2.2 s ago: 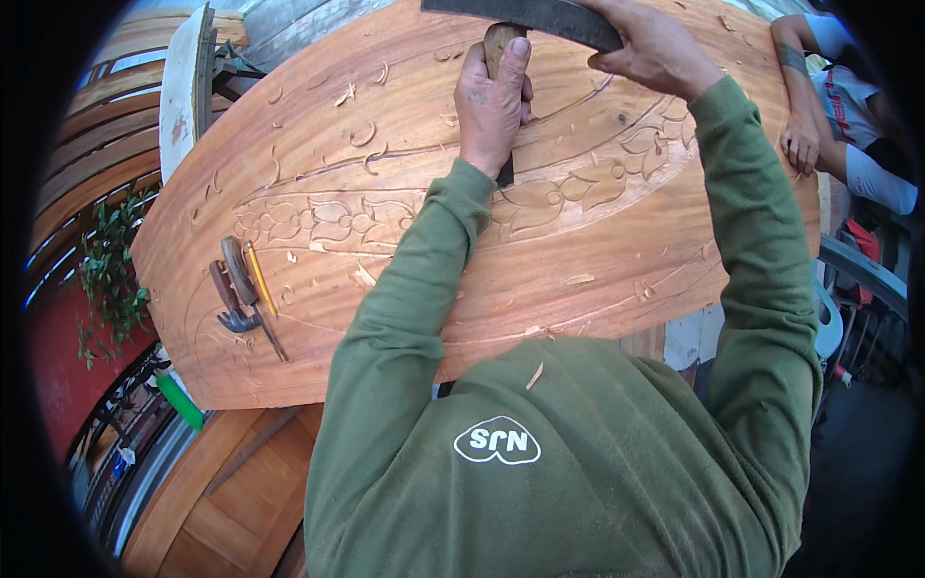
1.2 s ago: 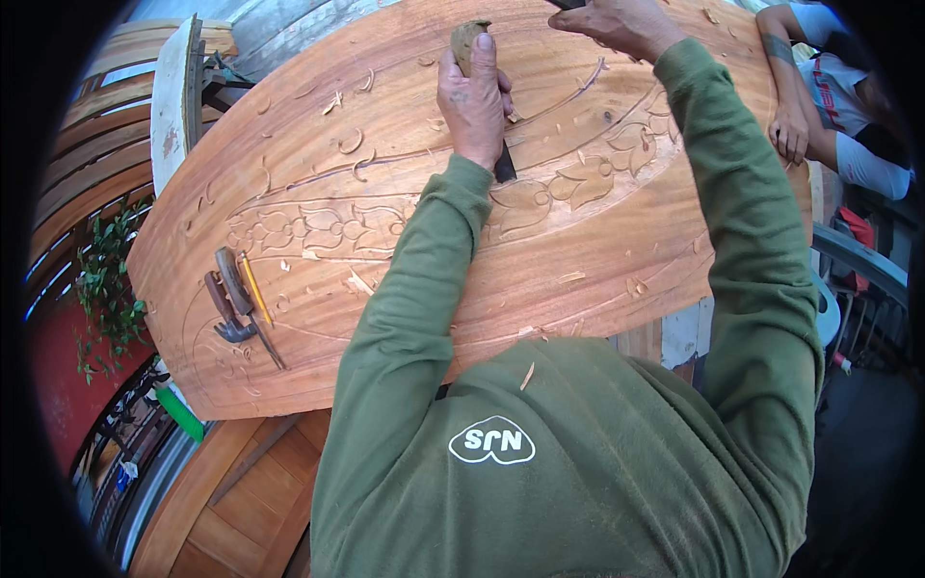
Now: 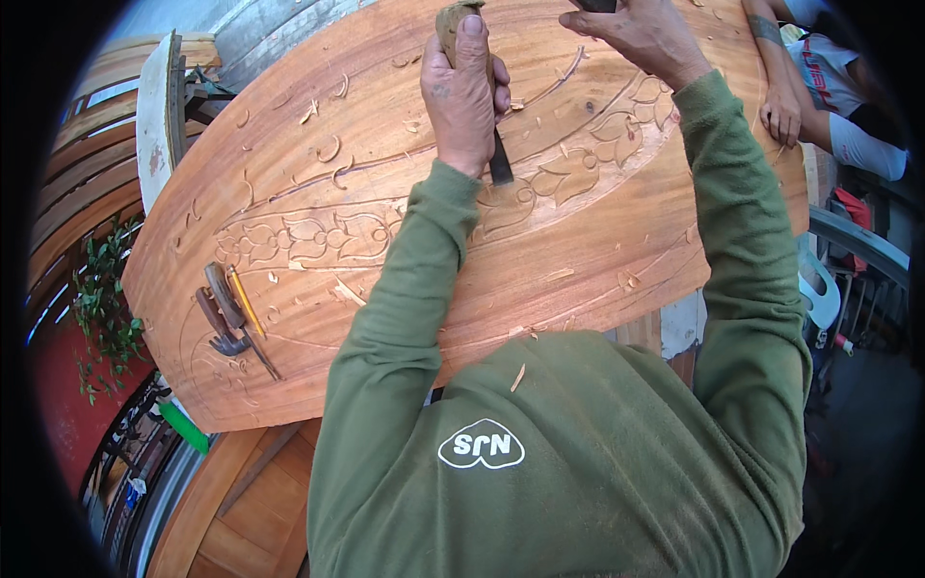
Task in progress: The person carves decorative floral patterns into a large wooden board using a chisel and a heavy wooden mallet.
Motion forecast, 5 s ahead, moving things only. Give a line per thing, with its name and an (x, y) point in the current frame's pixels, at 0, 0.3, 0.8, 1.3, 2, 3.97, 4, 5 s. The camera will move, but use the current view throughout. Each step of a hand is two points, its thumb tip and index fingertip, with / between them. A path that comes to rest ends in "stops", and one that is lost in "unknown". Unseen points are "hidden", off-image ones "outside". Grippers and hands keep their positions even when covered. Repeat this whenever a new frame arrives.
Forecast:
wooden-handled flat chisel: (477, 84) (488, 81) (493, 79) (493, 82) (501, 81) (439, 134) (439, 133) (536, 288)
dark wooden block mallet: (596, 4) (621, 3) outside outside (485, 0) (285, 62) (345, 93) (695, 194)
left hand: (476, 23)/(486, 43) (479, 22)/(481, 40) (488, 25)/(485, 43) (491, 27)/(490, 49) (506, 26)/(511, 46) (438, 97)/(403, 102) (438, 97)/(403, 102) (556, 289)/(571, 234)
right hand: (571, 17)/outside outside (568, 6)/outside outside (601, 5)/outside (408, 14)/(315, 15) (428, 21)/(340, 28) (666, 233)/(681, 194)

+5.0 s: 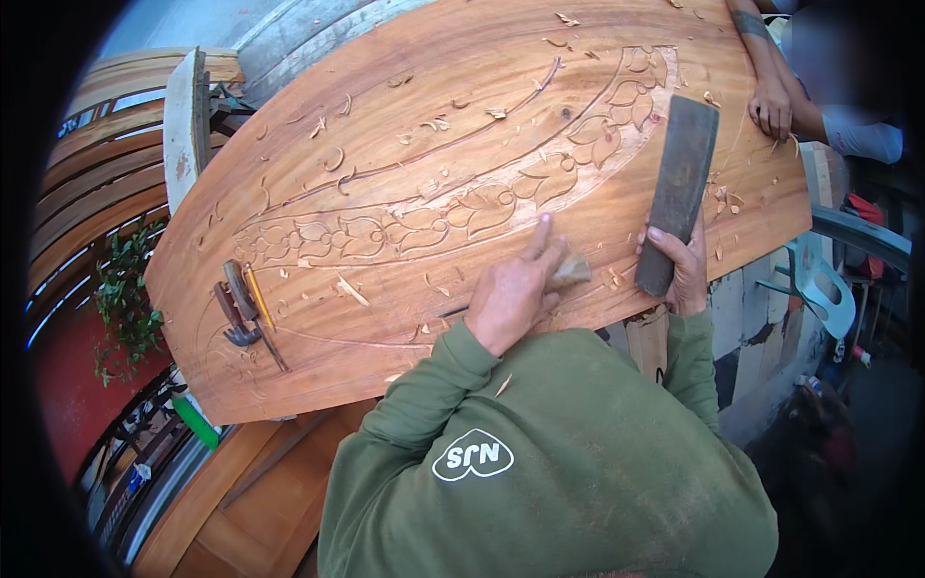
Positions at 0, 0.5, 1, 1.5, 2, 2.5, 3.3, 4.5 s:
wooden-handled flat chisel: (523, 288) (442, 209) (416, 169) (457, 171) (459, 182) (467, 175) (467, 170) (406, 163)
dark wooden block mallet: (679, 191) (688, 200) (686, 200) (702, 208) (718, 234) stops
left hand: (543, 289)/(556, 235) (472, 203)/(453, 188) (448, 164)/(426, 152) (488, 173)/(474, 151) (489, 186)/(472, 171) (498, 190)/(486, 172) (498, 181)/(481, 164) (378, 122)/(416, 101)
right hand: (650, 231)/(667, 193) (666, 234)/(673, 201) (669, 231)/(673, 199) (681, 225)/(690, 206) (695, 240)/(708, 224) stops

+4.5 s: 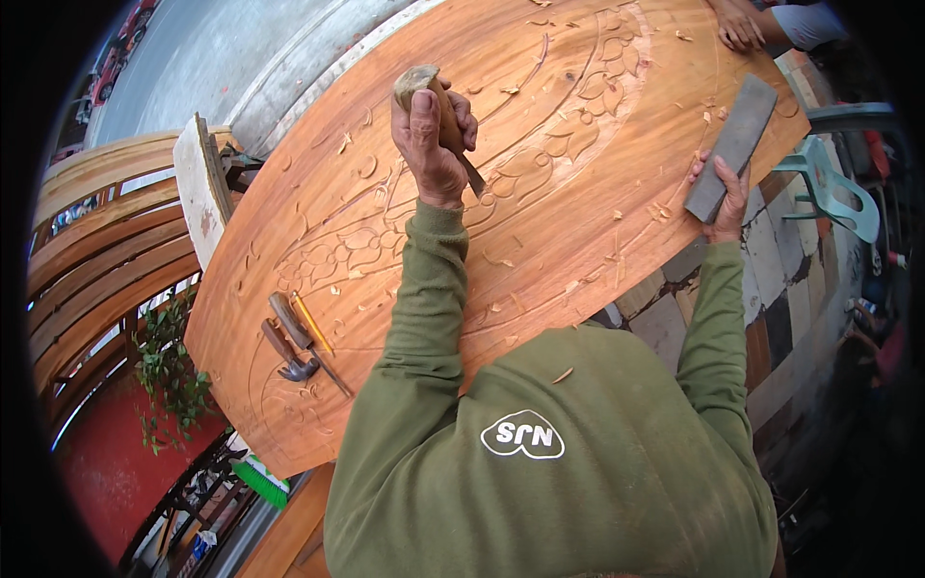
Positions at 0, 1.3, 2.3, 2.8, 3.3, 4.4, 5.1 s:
wooden-handled flat chisel: (447, 133) (467, 118) (469, 114) (603, 159) (595, 184) (568, 136) (485, 205)
dark wooden block mallet: (731, 147) (732, 146) (732, 147) (733, 147) (734, 145) (695, 166) (694, 161)
left hand: (416, 94)/(440, 82) (428, 86)/(478, 79) (450, 73)/(460, 62) (661, 191)/(637, 130) (649, 217)/(641, 188) (633, 165)/(620, 142) (522, 183)/(509, 164)
right hand: (719, 161)/(722, 144) (718, 161)/(721, 144) (718, 160)/(720, 143) (719, 161)/(722, 142) (721, 162)/(722, 141) (687, 205)/(721, 179) (660, 202)/(690, 163)

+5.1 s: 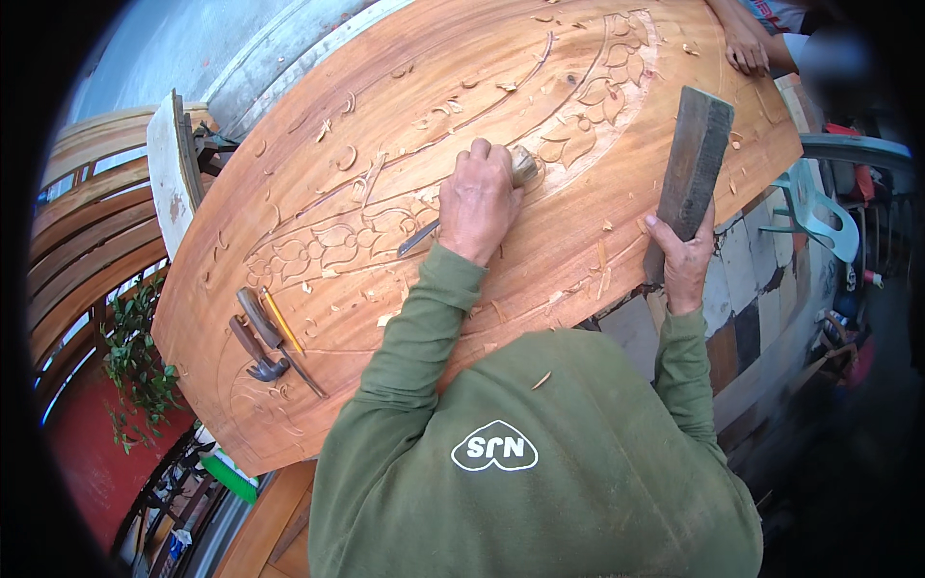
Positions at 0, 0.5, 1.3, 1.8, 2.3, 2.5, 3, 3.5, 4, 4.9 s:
wooden-handled flat chisel: (470, 205) (457, 124) (444, 392) (459, 365) (484, 290) (489, 279) (505, 263) (495, 279) (501, 282) (491, 264)
dark wooden block mallet: (691, 179) (685, 165) (657, 160) (673, 152) (696, 162) (694, 158) (683, 150) (684, 160) (687, 159) (682, 151)
left hand: (511, 185)/(499, 164) (492, 99)/(483, 98) (465, 376)/(458, 333) (483, 346)/(476, 303) (530, 286)/(510, 218) (537, 286)/(525, 218) (532, 280)/(520, 216) (530, 297)/(517, 226) (529, 305)/(521, 238) (525, 283)/(497, 210)
right hand: (652, 217)/(686, 180) (648, 210)/(682, 170) (630, 236)/(673, 184) (641, 227)/(673, 185) (665, 210)/(682, 184) (667, 204)/(681, 178) (654, 202)/(676, 174) (651, 225)/(679, 181) stops

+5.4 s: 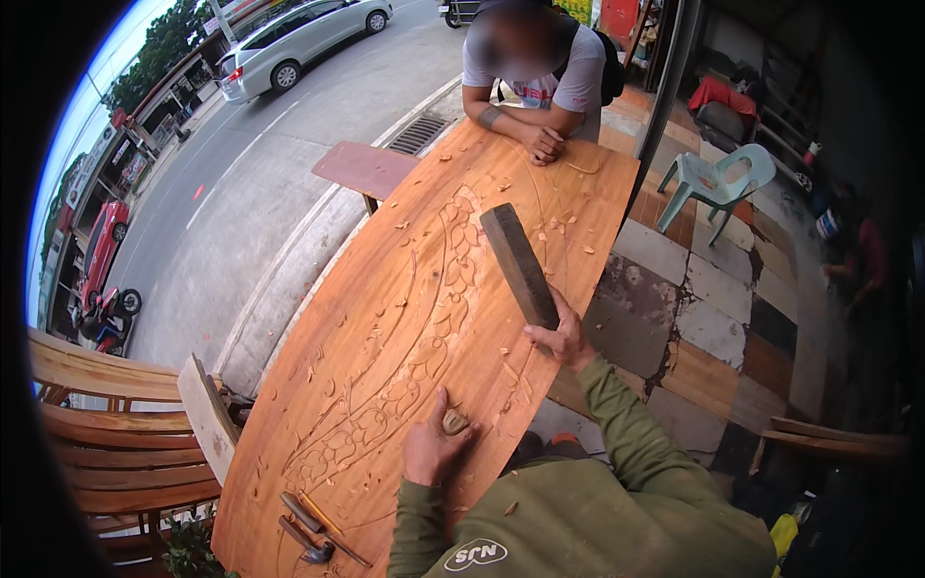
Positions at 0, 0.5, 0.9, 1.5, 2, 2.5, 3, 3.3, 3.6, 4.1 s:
wooden-handled flat chisel: (449, 426) (452, 428) (455, 429) (458, 427) (455, 428) (485, 420) (504, 413) (508, 385) (502, 391) (485, 414)
dark wooden block mallet: (520, 267) (523, 268) (526, 268) (530, 264) (532, 267) (642, 325) (651, 372) (637, 379) (635, 389) (642, 457)
left hand: (479, 426)/(438, 388) (481, 431)/(441, 390) (482, 433)/(442, 391) (485, 431)/(446, 389) (484, 428)/(452, 385) (526, 428)/(515, 392) (543, 427)/(548, 401) (548, 400)/(546, 382) (540, 409)/(534, 392) (523, 430)/(513, 419)
right hand: (530, 327)/(535, 283) (533, 327)/(537, 283) (534, 326)/(539, 283) (536, 324)/(539, 283) (533, 316)/(537, 282) (580, 371)/(605, 322) (602, 412)/(616, 378) (591, 429)/(606, 404) (584, 440)/(598, 418) (571, 454)/(595, 428)

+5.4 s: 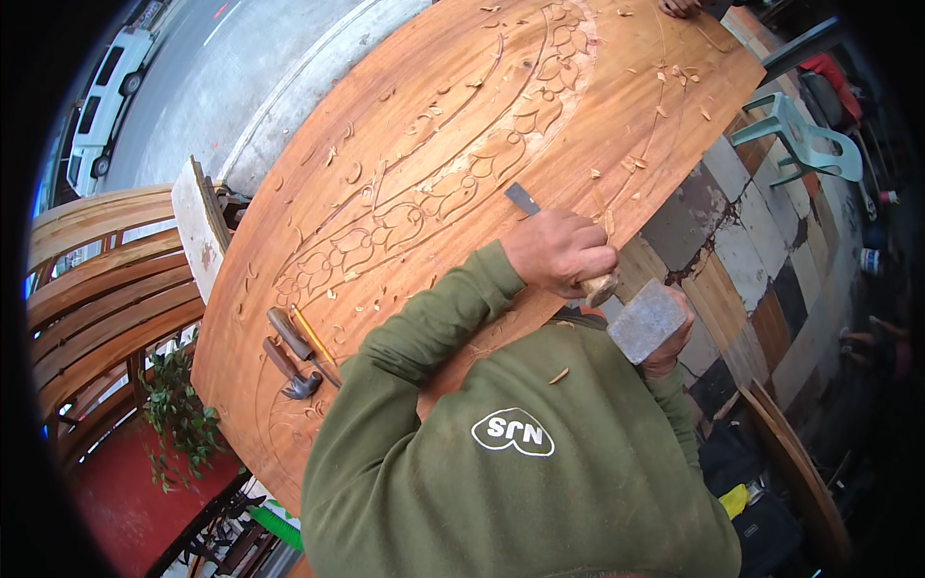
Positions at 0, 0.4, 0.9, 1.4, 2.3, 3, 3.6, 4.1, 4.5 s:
wooden-handled flat chisel: (564, 246) (559, 235) (554, 228) (553, 220) (565, 228) (562, 226) (579, 246) (576, 218) (579, 218)
dark wooden block mallet: (649, 321) (673, 376) (590, 290) (610, 306) (692, 367) (596, 287) (632, 331) (688, 358) (655, 325)
left hand: (603, 273)/(599, 257) (595, 268)/(587, 253) (589, 258)/(588, 247) (598, 247)/(590, 234) (597, 262)/(592, 246) (593, 257)/(597, 246) (622, 273)/(612, 255) (611, 245)/(610, 233) (608, 244)/(609, 233)
right hand: (611, 323)/(666, 295) (619, 304)/(672, 298) (598, 293)/(640, 263) (611, 293)/(658, 271) (628, 298)/(676, 283) (608, 283)/(645, 273) (622, 311)/(670, 294) (638, 298)/(686, 289) (633, 278)/(677, 274)

